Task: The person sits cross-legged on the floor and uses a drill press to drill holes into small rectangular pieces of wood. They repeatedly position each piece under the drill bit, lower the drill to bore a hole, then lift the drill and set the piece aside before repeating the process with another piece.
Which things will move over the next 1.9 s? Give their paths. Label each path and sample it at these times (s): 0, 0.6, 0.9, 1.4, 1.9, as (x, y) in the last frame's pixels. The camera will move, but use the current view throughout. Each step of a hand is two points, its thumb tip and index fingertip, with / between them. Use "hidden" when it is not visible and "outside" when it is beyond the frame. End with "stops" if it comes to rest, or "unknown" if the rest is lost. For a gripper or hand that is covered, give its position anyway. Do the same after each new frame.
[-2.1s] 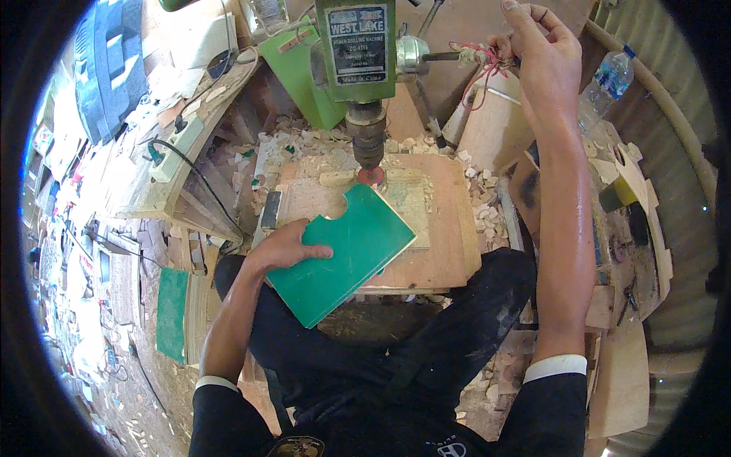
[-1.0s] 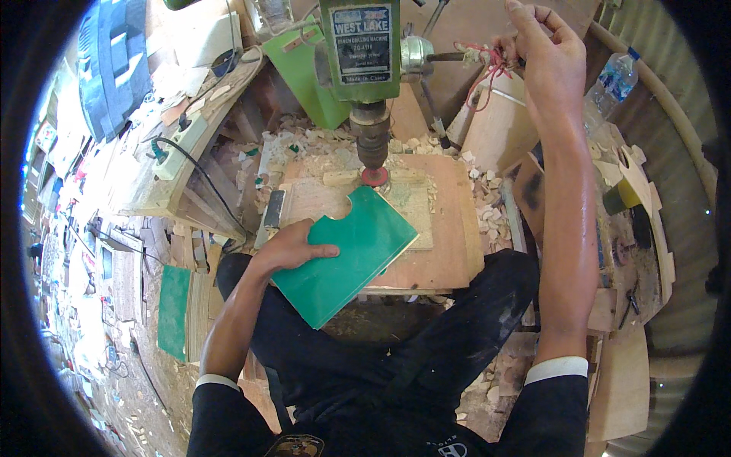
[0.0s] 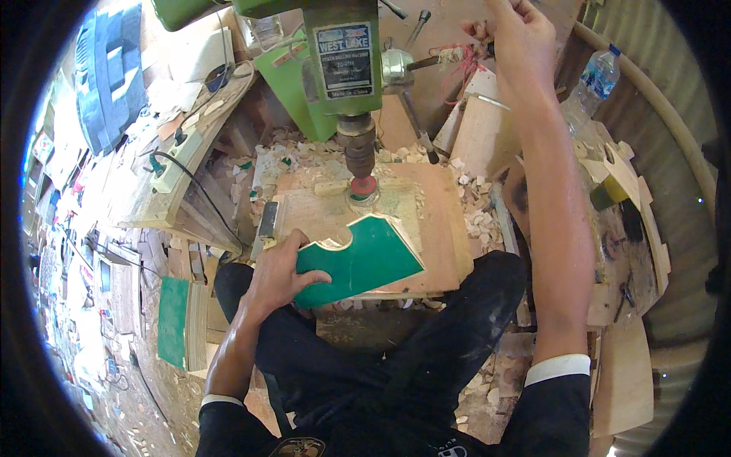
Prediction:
stack of notched green plywood boards: (352, 260) (356, 268) (357, 270) (331, 244) (353, 239)
left hand: (330, 277)/(303, 247) (335, 288)/(329, 257) (348, 290)/(337, 263) (325, 265)/(294, 239) (343, 274)/(317, 256)

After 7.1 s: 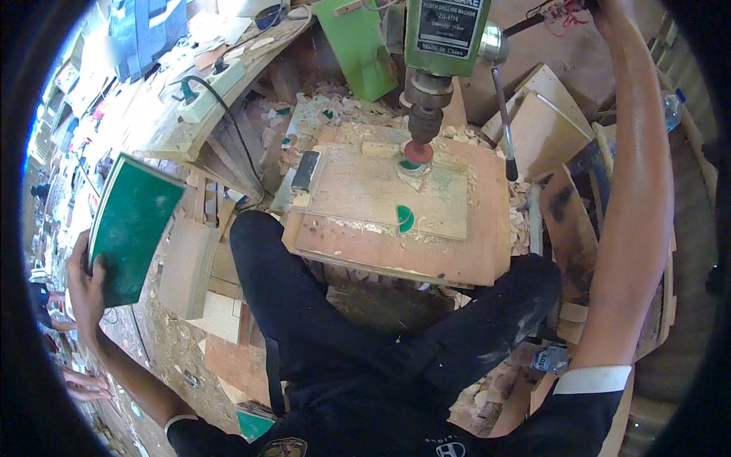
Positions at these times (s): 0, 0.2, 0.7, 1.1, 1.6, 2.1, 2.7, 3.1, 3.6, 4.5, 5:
stack of rectangular green plywood boards: (131, 228) (266, 187) (391, 247) (392, 206) (388, 188) stops
left hand: (97, 258)/(87, 234) (192, 234)/(187, 191) (357, 266)/(369, 232) (365, 239)/(387, 217) (365, 219)/(373, 201) (449, 246)/(468, 219) (448, 237)/(457, 217) (414, 240)/(425, 214) (340, 212)/(350, 188) (387, 207)/(353, 142) (407, 216)/(402, 168)

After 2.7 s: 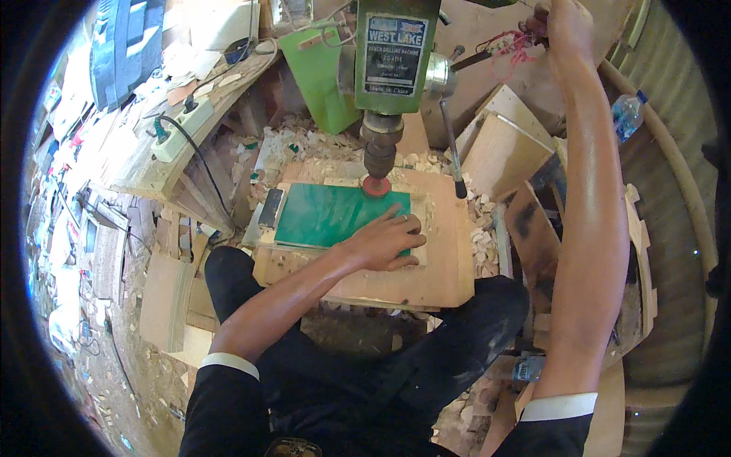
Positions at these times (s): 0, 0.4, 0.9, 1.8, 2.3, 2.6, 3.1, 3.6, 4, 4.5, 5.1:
drill press feed handle with red string: (500, 46) (505, 46) (504, 45) (505, 46) (500, 47) (504, 46) (519, 61) (499, 113) (498, 119) (493, 125) (476, 136)
left hand: (411, 264)/(418, 244) (377, 269)/(386, 244) (306, 247)/(314, 223) (350, 239)/(316, 177) (369, 247)/(362, 202) (399, 264)/(411, 244) stops
right hand: outside outside outside outside outside outside (566, 3)/outside (564, 99)/(549, 121) (563, 100)/(540, 100) (481, 129)/(500, 153) (469, 151)/(480, 167)

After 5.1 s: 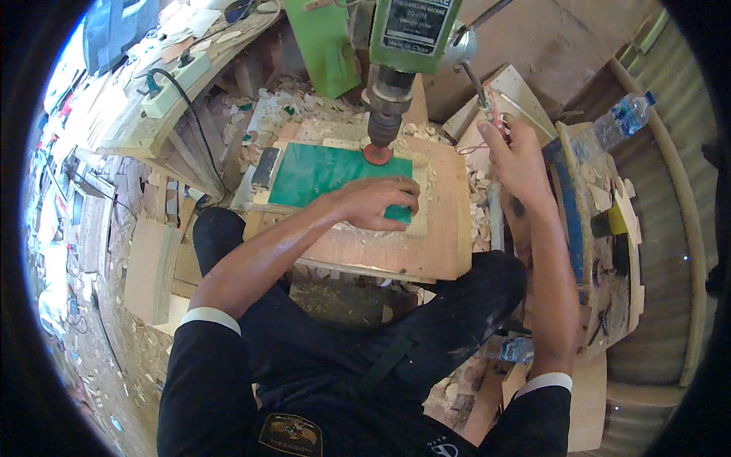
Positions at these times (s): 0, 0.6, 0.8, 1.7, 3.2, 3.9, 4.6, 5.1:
drill press feed handle with red string: (489, 106) (484, 111) (482, 110) (478, 111) (474, 115) (531, 40) (483, 119) (528, 59)
right hand: (481, 121)/(489, 138) (478, 123)/(486, 136) (478, 125)/(485, 137) (473, 125)/(479, 135) (466, 125)/(473, 131) (567, 44)/(570, 42) (478, 157)/(484, 161) (565, 73)/(573, 76)

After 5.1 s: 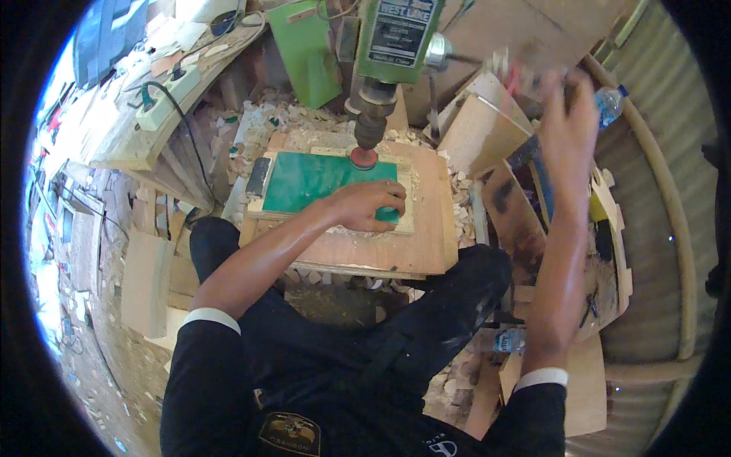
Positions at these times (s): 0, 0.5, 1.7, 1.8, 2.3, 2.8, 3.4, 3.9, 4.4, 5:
drill press feed handle with red string: (500, 64) (480, 18) (474, 9) stops
metal T-shaped chuck key: (589, 308) hidden hidden hidden (446, 138) (421, 152) (430, 150) (423, 147) (405, 153) (425, 150)
left hand: (389, 229)/(398, 215) (437, 208)/(438, 187) (515, 173)/(520, 153) (514, 168)/(519, 153) (512, 162)/(519, 163) stops
right hand: (535, 75)/(543, 76) outside (529, 250)/(522, 251) (497, 208)/(485, 210) (428, 156)/(423, 166) (421, 162)/(418, 171) (417, 156)/(414, 165) (421, 153)/(427, 156) (414, 163)/(421, 169) (416, 168)/(421, 171)

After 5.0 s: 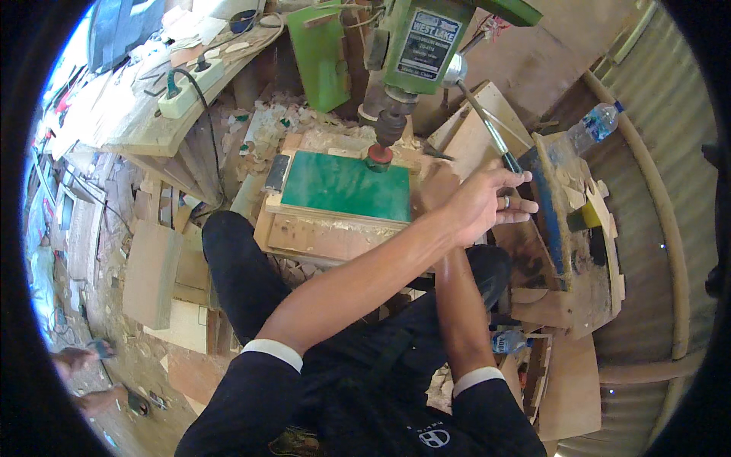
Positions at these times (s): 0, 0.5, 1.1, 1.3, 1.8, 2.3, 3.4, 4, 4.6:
drill press feed handle with red string: (489, 29) (489, 28) (488, 32) (494, 30) (492, 33) (487, 30) (508, 43) (499, 36) (499, 34)
metal T-shaped chuck key: (437, 155) (448, 177) hidden hidden hidden hidden hidden hidden hidden
left hand: (517, 172)/(522, 169) (507, 168)/(516, 168) (506, 180)/(514, 175) (498, 184)/(501, 178) (466, 212)/(472, 196) (396, 233)/(408, 225) (394, 232)/(410, 220) (314, 228)/(336, 157) (317, 228)/(332, 165)
right hand: (425, 173)/(428, 176) (458, 199)/(456, 200) (588, 309)/(594, 314) (583, 251)/(588, 246) outside (490, 1)/outside (539, 12)/(540, 11) (528, 3)/(531, 8) (534, 8)/(535, 11)

